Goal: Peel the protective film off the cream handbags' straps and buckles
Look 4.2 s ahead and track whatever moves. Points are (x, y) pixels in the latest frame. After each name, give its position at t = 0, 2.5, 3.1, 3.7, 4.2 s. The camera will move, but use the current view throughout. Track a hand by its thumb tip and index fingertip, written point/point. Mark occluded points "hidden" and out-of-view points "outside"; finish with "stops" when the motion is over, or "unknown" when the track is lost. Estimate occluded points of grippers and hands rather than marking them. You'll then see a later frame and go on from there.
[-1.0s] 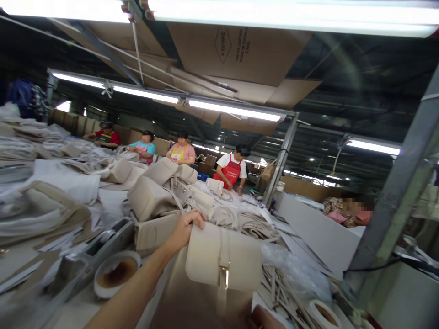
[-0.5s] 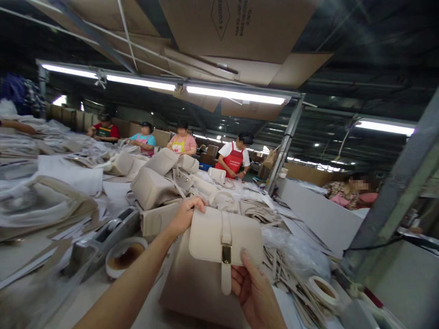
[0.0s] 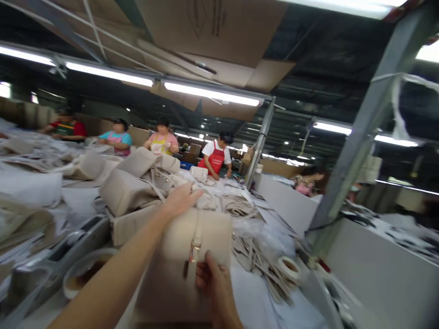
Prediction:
cream handbag with gold buckle: (192, 260) (186, 260) (189, 263) (193, 278) (197, 275)
left hand: (200, 191)/(198, 190) (190, 201)/(192, 202) (208, 199)/(212, 202) (201, 221)/(205, 227) (203, 235)/(196, 235)
right hand: (209, 252)/(201, 262) (205, 238)/(207, 231) (202, 235)/(203, 234) (199, 242)/(199, 234) (202, 232)/(206, 217)

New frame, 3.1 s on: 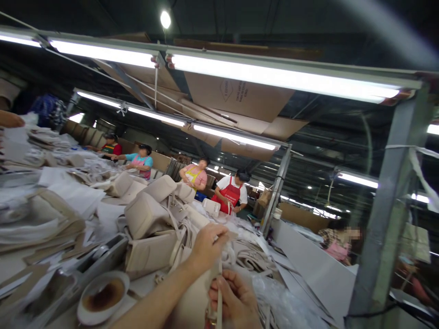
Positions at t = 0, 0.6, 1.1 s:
cream handbag with gold buckle: (202, 303) (208, 321) (210, 320)
left hand: (227, 236)/(230, 241) (220, 258)/(223, 266) (219, 274)/(212, 274)
right hand: (219, 275)/(218, 275) (216, 281)/(215, 273) (220, 270)/(222, 256)

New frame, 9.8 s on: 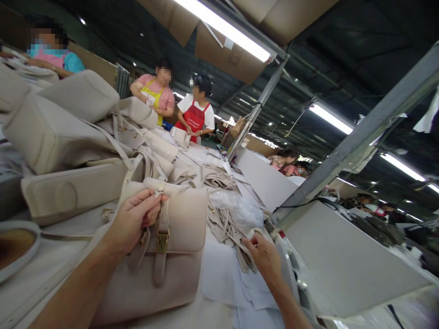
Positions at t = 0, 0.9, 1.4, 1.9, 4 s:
cream handbag with gold buckle: (159, 247) (158, 256) (149, 261) (145, 282) (161, 277)
white translucent protective sheet: (223, 274) (232, 281) hidden hidden (166, 269)
left hand: (164, 195)/(164, 202) (162, 198)/(164, 200) (157, 203)/(149, 208) (158, 219)/(151, 216) (176, 223)/(174, 205)
right hand: (248, 238)/(252, 249) (239, 266)/(240, 263) unknown

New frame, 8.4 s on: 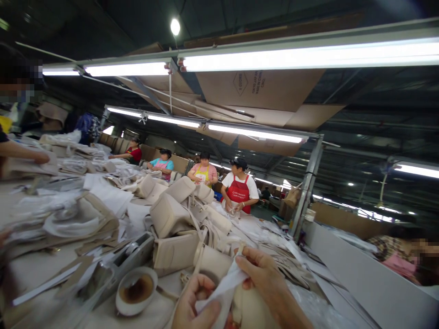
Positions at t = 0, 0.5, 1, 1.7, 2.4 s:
cream handbag with gold buckle: (230, 302) (230, 302) (230, 302) (239, 324) (244, 312)
white translucent protective sheet: (224, 292) (225, 289) (231, 287) (237, 288) (237, 295)
right hand: (234, 257)/(235, 266) (235, 260)/(236, 266) (241, 267)/(237, 265) (248, 250)/(243, 235) (248, 254)/(233, 238)

